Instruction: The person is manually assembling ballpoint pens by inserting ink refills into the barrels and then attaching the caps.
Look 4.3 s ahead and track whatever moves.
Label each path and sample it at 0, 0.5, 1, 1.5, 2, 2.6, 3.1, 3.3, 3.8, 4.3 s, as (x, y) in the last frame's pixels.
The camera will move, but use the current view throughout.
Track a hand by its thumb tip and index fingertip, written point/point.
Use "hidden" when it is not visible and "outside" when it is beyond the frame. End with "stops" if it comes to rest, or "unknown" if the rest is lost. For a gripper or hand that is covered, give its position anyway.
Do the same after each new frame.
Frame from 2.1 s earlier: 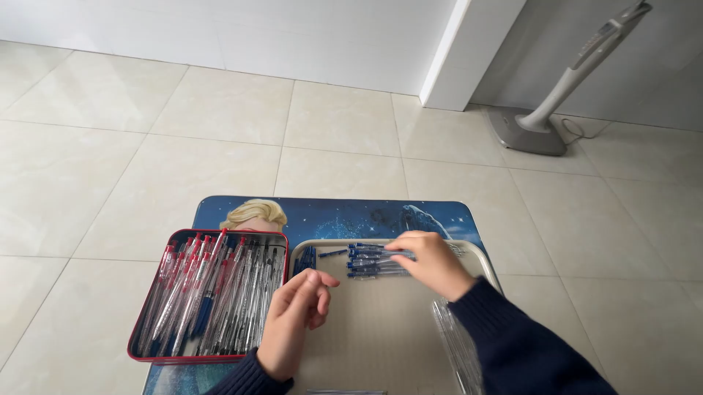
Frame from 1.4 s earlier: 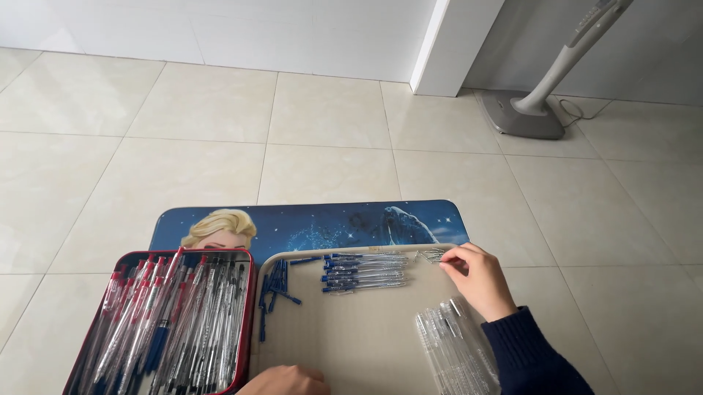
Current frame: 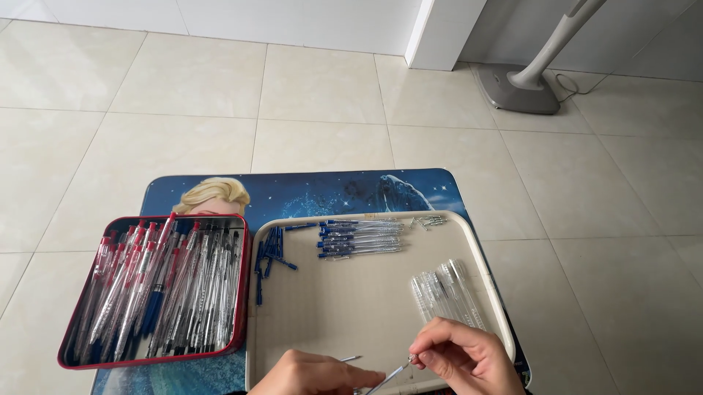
thin ink refill: (383, 382) (382, 385) (379, 385) (365, 360) (348, 344) (345, 335) (340, 348) hidden hidden hidden
clear pen barrel: hidden hidden hidden hidden (455, 306) (407, 330) (373, 342) (383, 330) (373, 331) (369, 333)
small metal spring: (410, 361) (402, 370) (396, 375) (381, 347) (373, 341) (369, 332) hidden hidden hidden hidden
left hand: outside/(377, 381) outside/(375, 382) outside/(376, 379) (350, 370)/(357, 366) (328, 355)/(340, 352) (323, 348)/(336, 341) outside/(357, 315) (293, 293)/(296, 278) (310, 299)/(314, 272) (319, 337)/(315, 322)
right hand: (420, 359)/(417, 360) (412, 371)/(412, 372) (408, 378)/(404, 373) (465, 288)/(472, 282) (451, 322)/(451, 303) (412, 343)/(404, 322) (375, 353)/(364, 338) (386, 343)/(378, 322) (373, 343)/(363, 325) (369, 345)/(357, 326)

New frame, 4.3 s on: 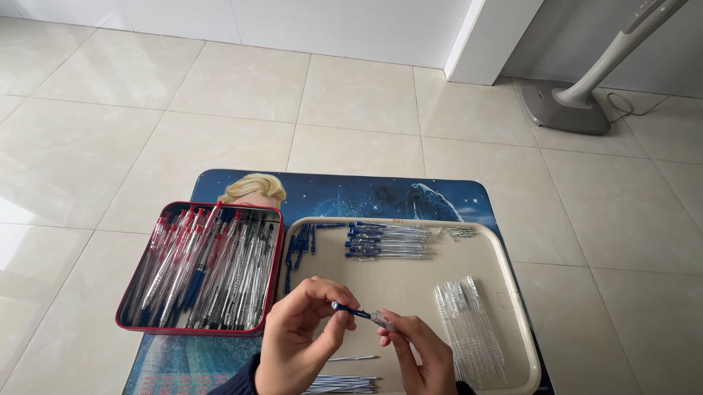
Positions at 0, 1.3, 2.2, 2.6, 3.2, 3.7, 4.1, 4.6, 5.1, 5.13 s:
thin ink refill: (341, 359) (341, 359) (341, 359) (341, 359) (341, 359) (341, 359) (344, 356) (339, 319) (340, 311) (340, 310)
clear pen barrel: (392, 326) (401, 326) (401, 327) (388, 328) (393, 240) hidden hidden hidden hidden hidden
blue pen cap: (350, 311) (385, 314) (386, 318) (376, 324) hidden hidden hidden hidden hidden hidden
left hand: (347, 318)/(345, 304) (360, 319)/(368, 289) (371, 330)/(380, 301) (371, 325)/(369, 317) (355, 237)/(354, 240) (344, 355)/(341, 341) (332, 346)/(332, 342) (343, 327)/(331, 323) stops
right hand: (391, 337)/(381, 318) (402, 338)/(402, 329) (397, 338)/(398, 318) (385, 341)/(403, 312) (398, 341)/(421, 317) (406, 341)/(424, 320) (407, 354)/(408, 341) (476, 233)/(470, 232) (486, 240)/(477, 234) (486, 239)/(478, 233)

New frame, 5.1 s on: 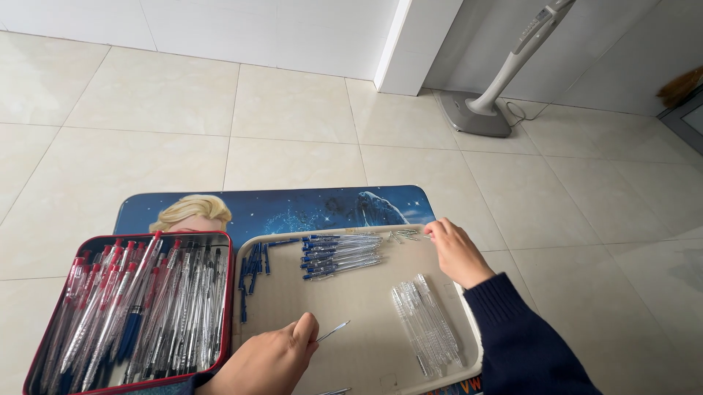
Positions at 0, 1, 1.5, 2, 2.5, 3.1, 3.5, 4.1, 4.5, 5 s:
thin ink refill: (325, 336) (380, 376) (380, 367) (368, 362) (344, 355) (338, 381) (292, 386) hidden hidden hidden
clear pen barrel: hidden hidden hidden (436, 294) (423, 307) (404, 338) (361, 348) (380, 332) (375, 333) (371, 331)
small metal spring: hidden (395, 335) (384, 344) (373, 331) (368, 324) (369, 346) hidden hidden hidden hidden
left hand: (315, 346)/(304, 344) outside/(384, 328) (358, 388)/(376, 316) (350, 375)/(367, 350) (332, 359)/(355, 338) (336, 375)/(358, 362) (332, 363)/(329, 340) (278, 292)/(275, 278) (273, 296)/(269, 288) (266, 296)/(264, 291)
right hand: (437, 241)/(429, 236) (399, 338)/(390, 340) (409, 338)/(392, 320) (442, 303)/(442, 303) (427, 325)/(412, 306) (424, 351)/(401, 333) (362, 359)/(353, 338) (368, 338)/(368, 321) (365, 343)/(363, 321) (363, 341)/(361, 320)

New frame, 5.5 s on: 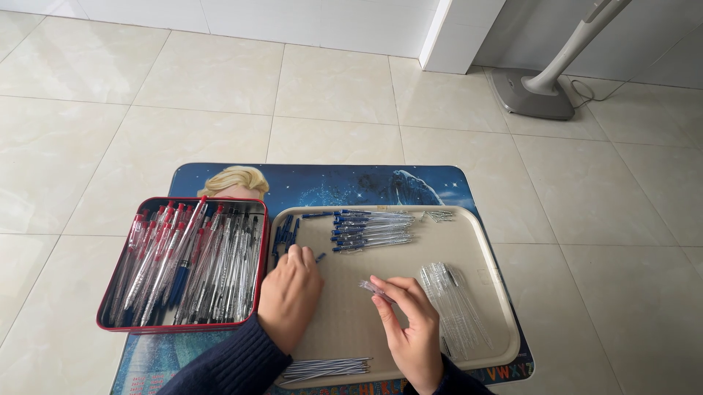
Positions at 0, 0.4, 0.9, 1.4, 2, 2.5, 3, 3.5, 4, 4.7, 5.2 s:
clear pen barrel: (381, 293) (376, 290) (376, 295) (385, 302) (385, 305) (382, 301) (378, 301) (368, 230) hidden hidden hidden
blue pen cap: (319, 259) (339, 273) (354, 287) (366, 294) (364, 297) (362, 292) (356, 290) (340, 231) hidden hidden hidden
left hand: (306, 267)/(305, 264) (321, 275)/(330, 272) (338, 288)/(347, 282) (351, 282)/(357, 287) (351, 282)/(364, 280) (347, 274)/(363, 276) (277, 226)/(327, 246) (239, 225)/(297, 243) (253, 226)/(298, 244) (278, 235)/(312, 258) (286, 236)/(318, 261)
right hand: (373, 301)/(372, 281) (371, 302)/(367, 279) (367, 305)/(367, 279) (373, 310)/(381, 286) (372, 314)/(385, 294) (373, 309)/(378, 297) (371, 310)/(374, 295) (377, 233)/(373, 227) (358, 285)/(351, 282) (337, 356)/(335, 358) (339, 344)/(333, 337)

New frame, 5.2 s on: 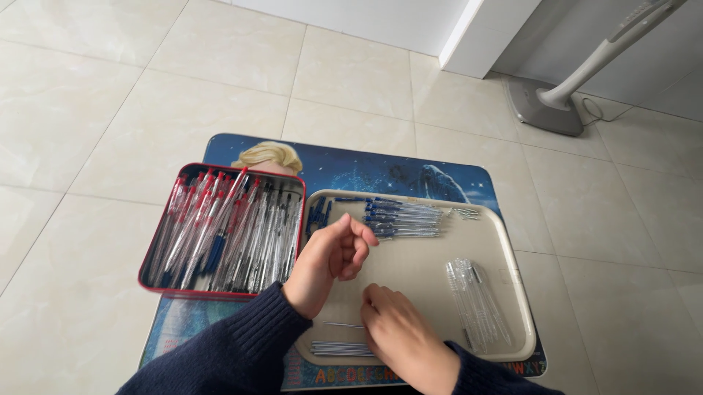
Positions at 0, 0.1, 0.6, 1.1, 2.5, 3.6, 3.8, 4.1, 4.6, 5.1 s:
thin ink refill: (347, 326) (350, 315) (395, 287) (396, 257) (409, 271) (406, 269) (401, 267) (395, 273) (395, 271) hidden
clear pen barrel: hidden hidden hidden hidden hidden (486, 279) (488, 284) (464, 283) (442, 284) (417, 261)
small metal spring: hidden hidden hidden hidden (434, 247) (425, 255) (428, 259) (429, 267) hidden hidden
left hand: (342, 216)/(370, 244) (368, 241)/(378, 256) (386, 293)/(387, 289) (378, 268)/(378, 267) (388, 292)/(396, 289) (387, 288)/(391, 287) (385, 279)/(388, 279) (384, 284)/(388, 284) (378, 277)/(387, 274) (340, 227)/(338, 221)
right hand: (371, 326)/(366, 319) (372, 319)/(365, 307) (406, 285)/(404, 290) (450, 215)/(446, 215) (440, 247)/(429, 243) (490, 296)/(490, 289) (483, 296)/(482, 283) (464, 297)/(466, 283) (444, 296)/(443, 281) (410, 269)/(412, 257)

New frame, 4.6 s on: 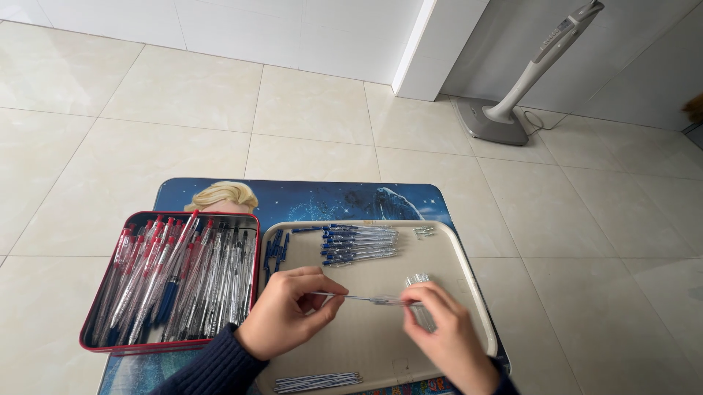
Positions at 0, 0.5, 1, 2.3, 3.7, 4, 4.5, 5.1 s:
clear pen barrel: (402, 303) (375, 283) (371, 288) (366, 290) (376, 292) (376, 293) (377, 265) (361, 257)
blue pen cap: hidden hidden hidden (338, 276) (363, 278) (361, 279) (351, 266) (333, 261)
left hand: (336, 305)/(344, 301) (295, 260)/(293, 253) (290, 275)/(288, 272) (321, 273)/(329, 270) (341, 290)/(347, 272) (336, 287)/(345, 271) (303, 273)/(318, 266) (317, 279)/(322, 269)
right hand: (406, 314)/(402, 300) (369, 292)/(370, 280) (366, 298)/(367, 286) (365, 302)/(365, 288) (370, 303)/(371, 285) (372, 303)/(373, 289) (381, 270)/(374, 262) (379, 248)/(376, 241)

